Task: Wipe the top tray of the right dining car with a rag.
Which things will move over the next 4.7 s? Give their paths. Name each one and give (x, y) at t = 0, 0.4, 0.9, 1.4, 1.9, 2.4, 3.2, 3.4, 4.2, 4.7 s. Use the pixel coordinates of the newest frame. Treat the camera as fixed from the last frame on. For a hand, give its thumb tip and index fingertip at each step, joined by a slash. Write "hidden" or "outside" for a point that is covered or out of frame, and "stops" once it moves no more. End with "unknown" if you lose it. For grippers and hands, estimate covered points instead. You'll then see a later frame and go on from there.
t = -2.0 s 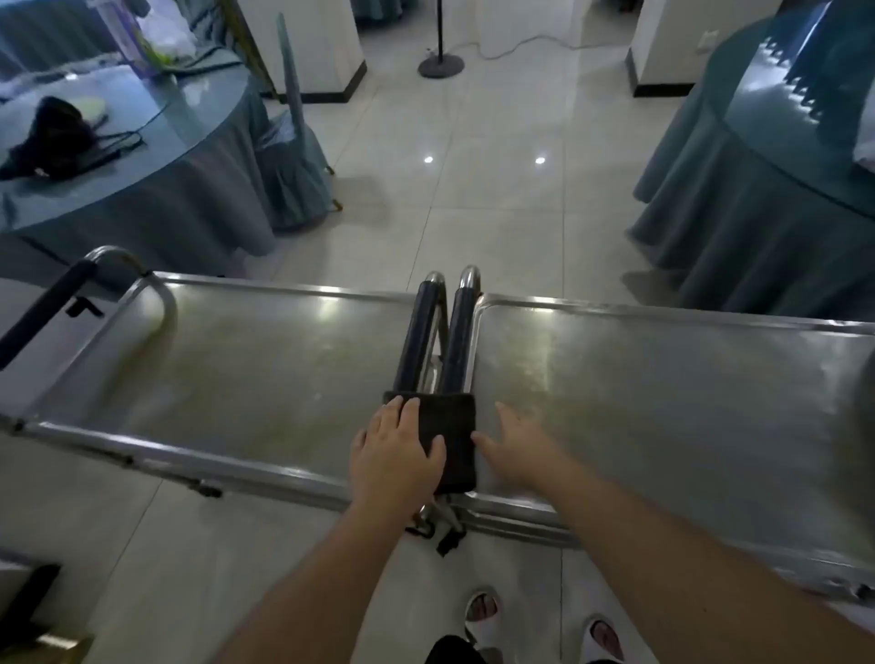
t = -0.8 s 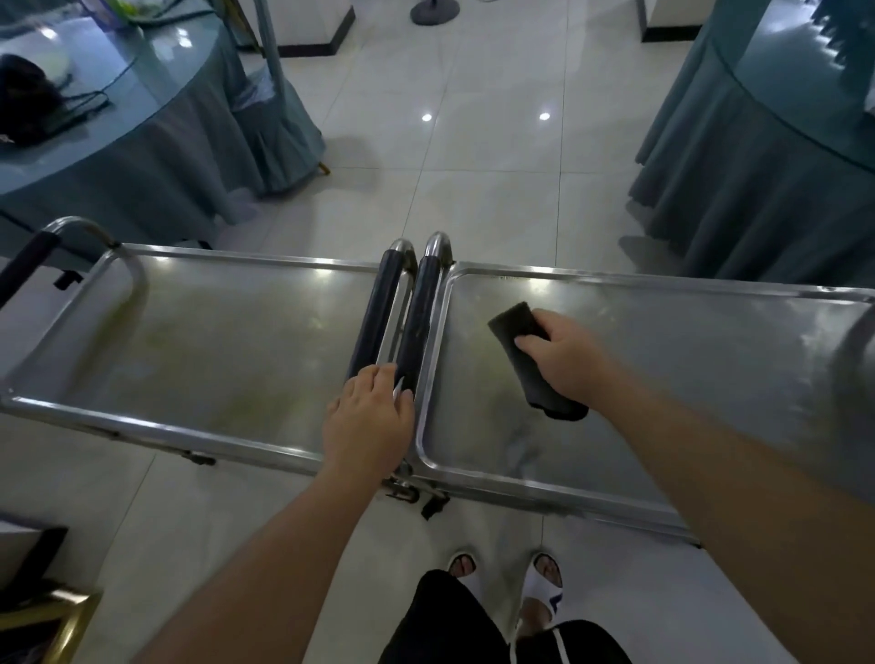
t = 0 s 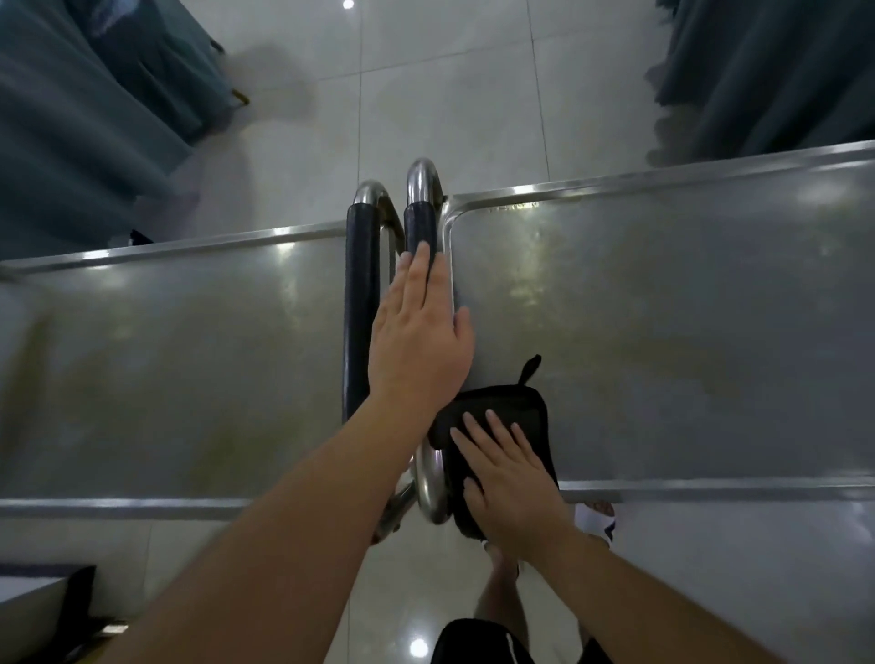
dark folded rag: (495, 452) (491, 345) (496, 237) (570, 445) (573, 332) (554, 233) (657, 415) (650, 310) (700, 381) (735, 346)
right hand: (469, 473)/(460, 427) (447, 376)/(463, 320) (459, 252)/(467, 216) (533, 462)/(538, 411) (533, 348)/(538, 301) (515, 247)/(523, 207) (618, 433)/(615, 380) (608, 328)/(610, 283) (651, 394)/(659, 343) (685, 362)/(688, 313)

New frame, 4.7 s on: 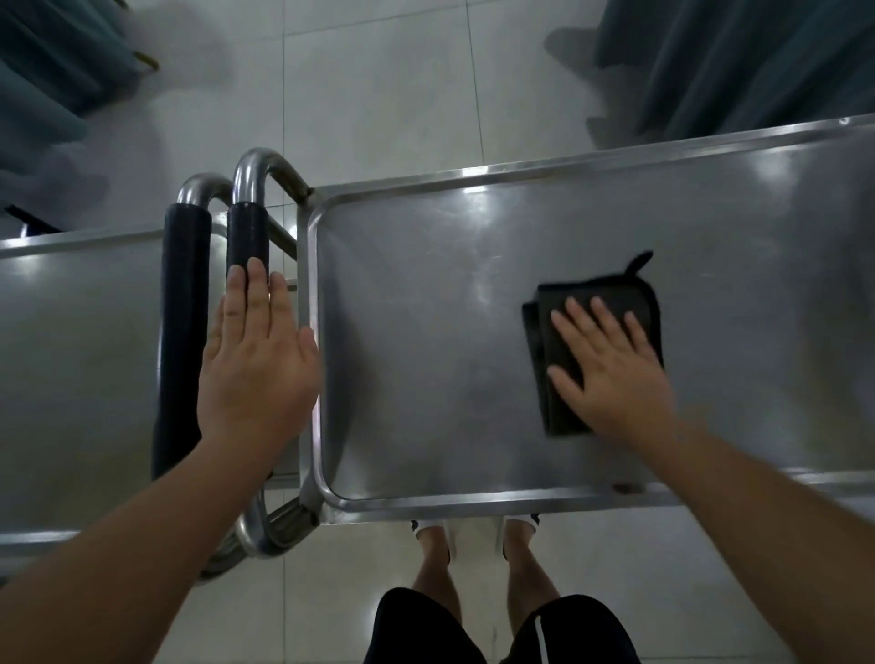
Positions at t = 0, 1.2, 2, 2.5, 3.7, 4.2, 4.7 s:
dark folded rag: (595, 355) (649, 422) (646, 256) (641, 422) (655, 323) (334, 366) (643, 262)
right hand: (556, 368)/(563, 316) (611, 436)/(614, 379) (601, 259)/(617, 211) (595, 428)/(614, 374) (609, 317)/(654, 287) (283, 397)/(294, 332) (595, 261)/(630, 225)

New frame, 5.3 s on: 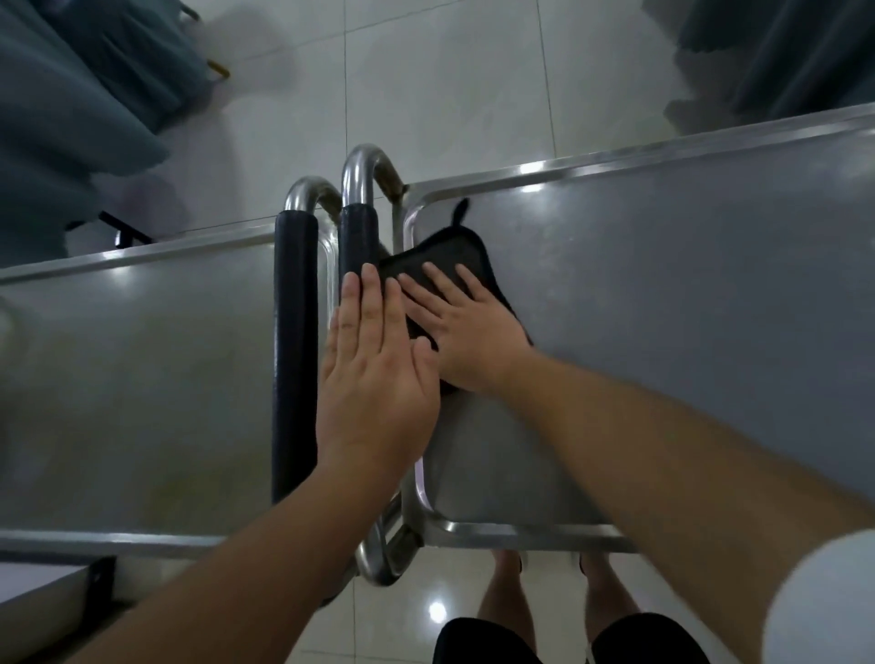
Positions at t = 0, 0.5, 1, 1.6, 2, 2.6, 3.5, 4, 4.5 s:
dark folded rag: (444, 304) (786, 207) (481, 246) (531, 201) (801, 154) (628, 360) (720, 472) outside outside
left hand: (415, 336)/(379, 278) (413, 341)/(381, 283) (418, 342)/(384, 282) (416, 340)/(381, 283) (413, 332)/(379, 279) (415, 329)/(377, 274) (478, 380)/(483, 325) (715, 386)/(683, 326) (731, 344)/(687, 297)
right hand: (410, 340)/(398, 291) (730, 197)/(788, 164) (432, 249)/(451, 204) (488, 205)/(498, 157) (741, 134)/(778, 98) (577, 371)/(599, 316) (675, 485)/(687, 416) (835, 475)/(844, 403) outside

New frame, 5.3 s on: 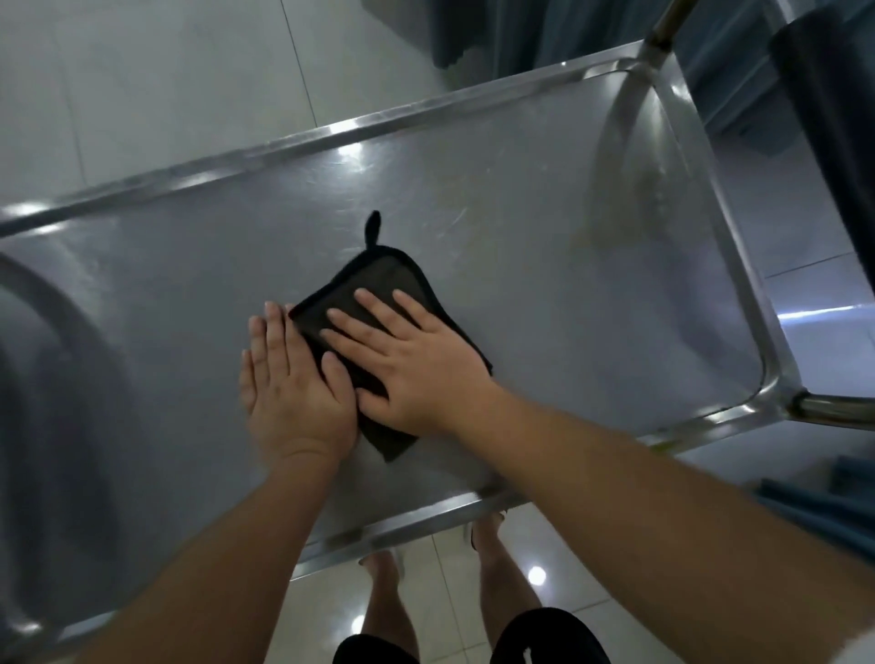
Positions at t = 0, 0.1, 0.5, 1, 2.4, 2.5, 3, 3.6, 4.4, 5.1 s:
dark folded rag: (390, 349) (397, 332) (658, 216) (362, 254) (349, 172) (396, 152) (615, 91) (694, 245) (460, 474) (708, 373)
right hand: (357, 387)/(335, 327) (373, 372)/(345, 312) (603, 221)/(632, 169) (313, 269)/(332, 207) (317, 184)/(294, 137) (366, 155)/(347, 107) (579, 93)/(595, 41) (654, 251)/(682, 200) (411, 502)/(437, 426) (670, 400)/(673, 336)

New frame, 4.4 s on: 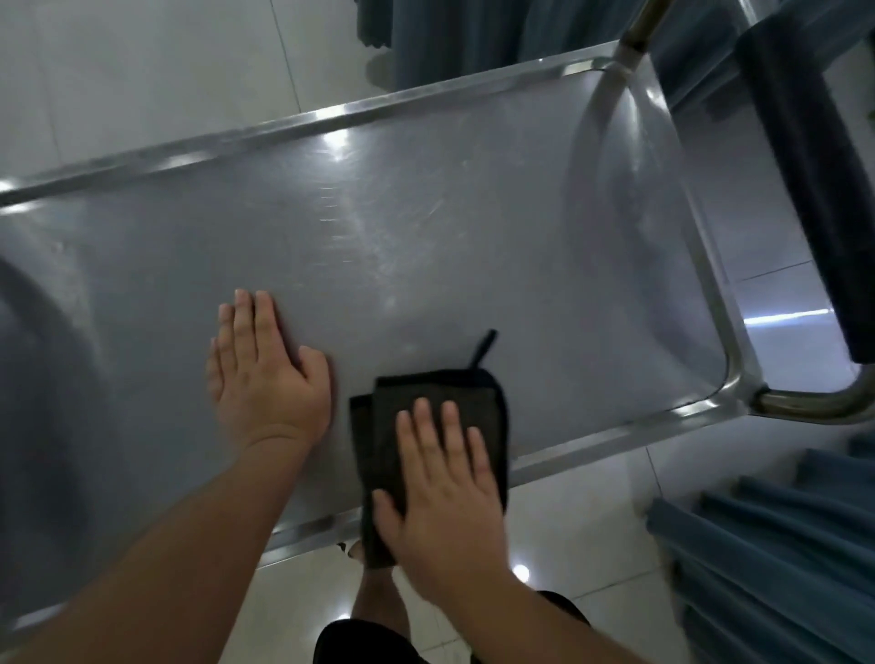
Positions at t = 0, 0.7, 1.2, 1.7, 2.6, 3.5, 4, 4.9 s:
dark folded rag: (431, 463) (674, 366) (589, 117) (597, 381) (499, 354) (368, 223) (384, 451) (303, 374)
left hand: (299, 350)/(251, 297) (300, 346)/(254, 296) (299, 346)/(249, 298) (297, 347)/(251, 298) (296, 346)/(249, 297) (293, 338)/(251, 291) (182, 347)/(166, 297) (194, 352)/(177, 302)
right hand: (381, 491)/(409, 416) (638, 392)/(643, 330) (551, 132)/(564, 74) (564, 404)/(576, 340) (462, 372)/(470, 310) (324, 238)/(342, 180) (344, 472)/(353, 404) (261, 398)/(277, 326)

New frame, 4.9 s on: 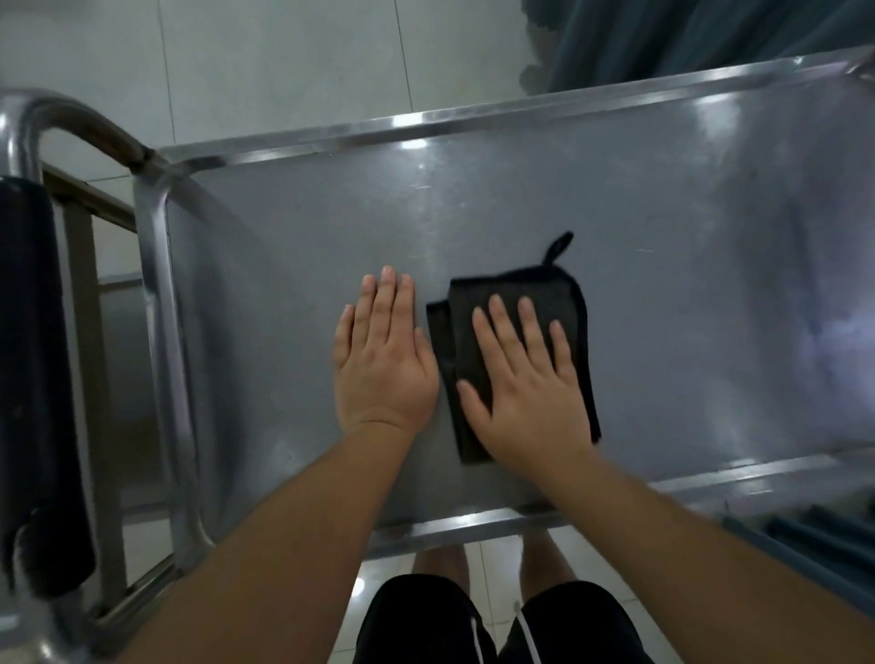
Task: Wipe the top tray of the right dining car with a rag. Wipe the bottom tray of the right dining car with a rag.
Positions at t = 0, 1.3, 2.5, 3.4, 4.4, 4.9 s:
dark folded rag: (513, 363) (615, 611) outside (371, 452) (409, 433) (320, 415)
left hand: (410, 329)/(393, 277) (456, 636)/(429, 568) outside (295, 490)/(279, 486) (281, 477)/(279, 484) (278, 477)/(280, 489)
right hand: (466, 381)/(488, 312) (602, 641)/(558, 595) outside (372, 462)/(357, 441) (382, 446)/(388, 402) (299, 431)/(294, 395)

